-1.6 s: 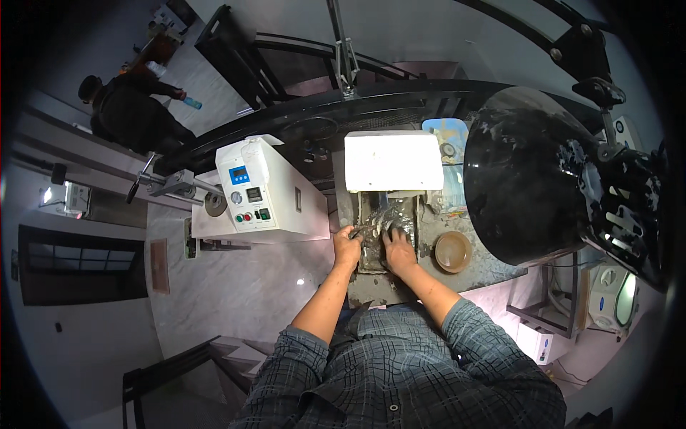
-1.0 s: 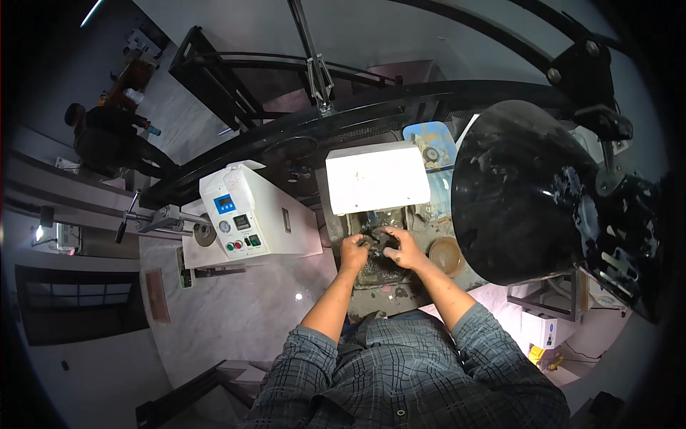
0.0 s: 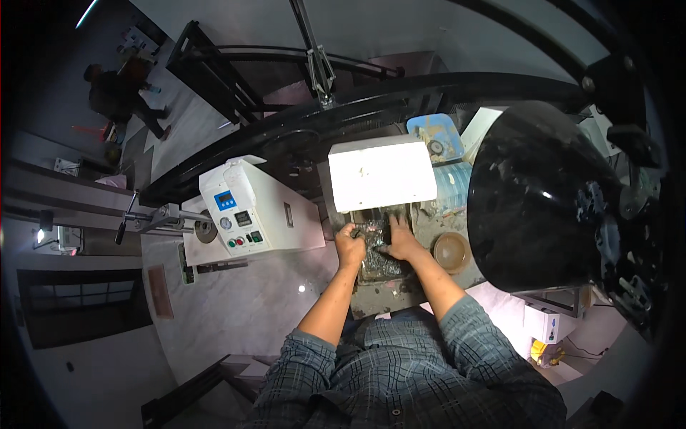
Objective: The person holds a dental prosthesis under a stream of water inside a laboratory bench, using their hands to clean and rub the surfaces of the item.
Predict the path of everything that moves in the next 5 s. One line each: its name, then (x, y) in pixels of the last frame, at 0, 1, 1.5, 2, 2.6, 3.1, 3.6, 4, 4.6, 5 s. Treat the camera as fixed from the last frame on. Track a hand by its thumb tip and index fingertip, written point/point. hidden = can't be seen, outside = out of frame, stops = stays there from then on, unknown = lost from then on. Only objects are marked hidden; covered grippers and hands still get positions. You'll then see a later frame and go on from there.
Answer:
small dental prosthesis: (364, 230) (376, 219) (361, 224) (361, 231) (369, 219) (372, 222) (368, 221) (372, 224) stops
left hand: (361, 234)/(361, 229) (366, 223)/(364, 218) (360, 227)/(360, 224) (360, 232)/(360, 229) (365, 224)/(363, 218) (365, 223)/(365, 221) (361, 225)/(361, 220) (365, 228)/(362, 227) (367, 218)/(365, 218) (369, 229)/(365, 227)
right hand: (386, 245)/(388, 220) (388, 223)/(385, 217) (391, 231)/(395, 212) (379, 261)/(382, 258) (387, 224)/(385, 218) (384, 225)/(385, 220) (380, 225)/(382, 221) stops

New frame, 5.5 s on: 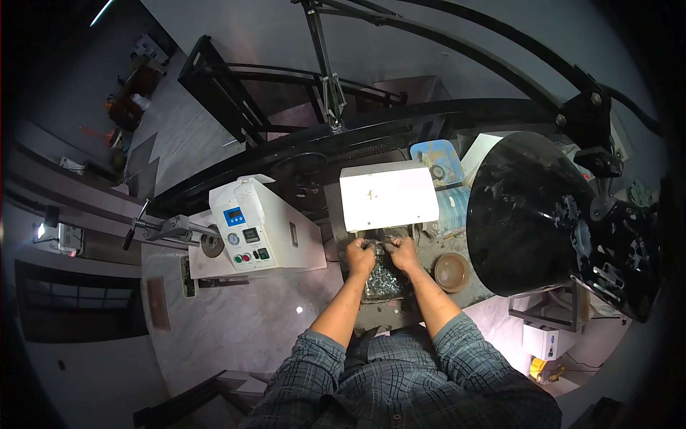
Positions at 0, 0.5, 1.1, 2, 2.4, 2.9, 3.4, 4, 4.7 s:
right hand: (385, 245)/(384, 242) (385, 245)/(385, 244) (390, 246)/(388, 242) (389, 245)/(389, 242) (389, 248)/(387, 244) (391, 245)/(390, 241) (383, 260)/(387, 240) (389, 261)/(387, 246) (392, 246)/(390, 241)

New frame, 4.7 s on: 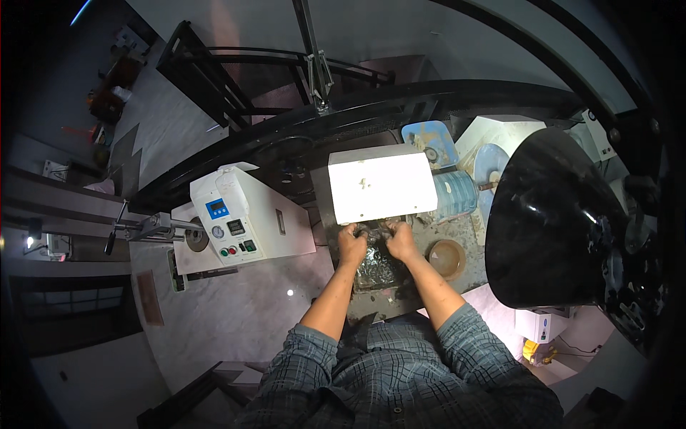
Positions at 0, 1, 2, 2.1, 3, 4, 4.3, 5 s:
small dental prosthesis: (371, 228) (367, 226) (370, 233) (371, 235) (360, 248) (361, 234) (363, 243) (374, 250)
left hand: (364, 231)/(360, 225) (365, 230)/(362, 226) (361, 237)/(358, 234) (362, 239)/(360, 235) (358, 248)/(360, 242) (365, 244)/(365, 241) (361, 250)/(360, 238) (368, 259)/(368, 250)
right hand: (384, 231)/(381, 226) (382, 230)/(383, 226) (382, 240)/(384, 234) (384, 242)/(386, 235) (379, 249)/(384, 217) (394, 275)/(389, 264) (397, 270)/(394, 255) (385, 250)/(383, 247)

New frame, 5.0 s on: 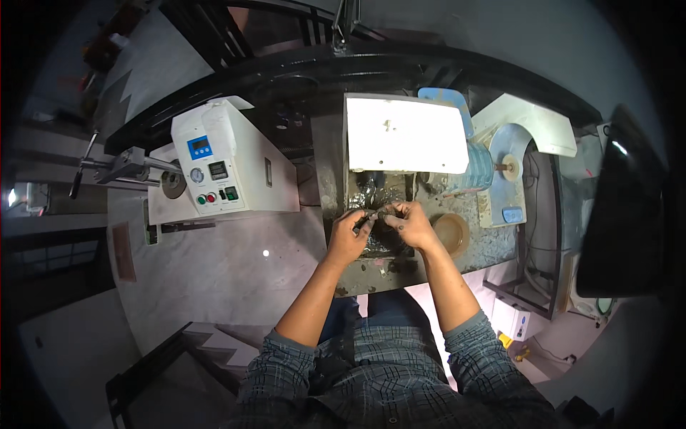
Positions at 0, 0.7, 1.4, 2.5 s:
left hand: (366, 225)/(366, 215) (359, 219)/(359, 203) (373, 205)/(373, 194) (368, 202)/(371, 194)
right hand: (385, 218)/(383, 215) (367, 252)/(366, 234) (396, 224)/(403, 209) (385, 240)/(393, 226)

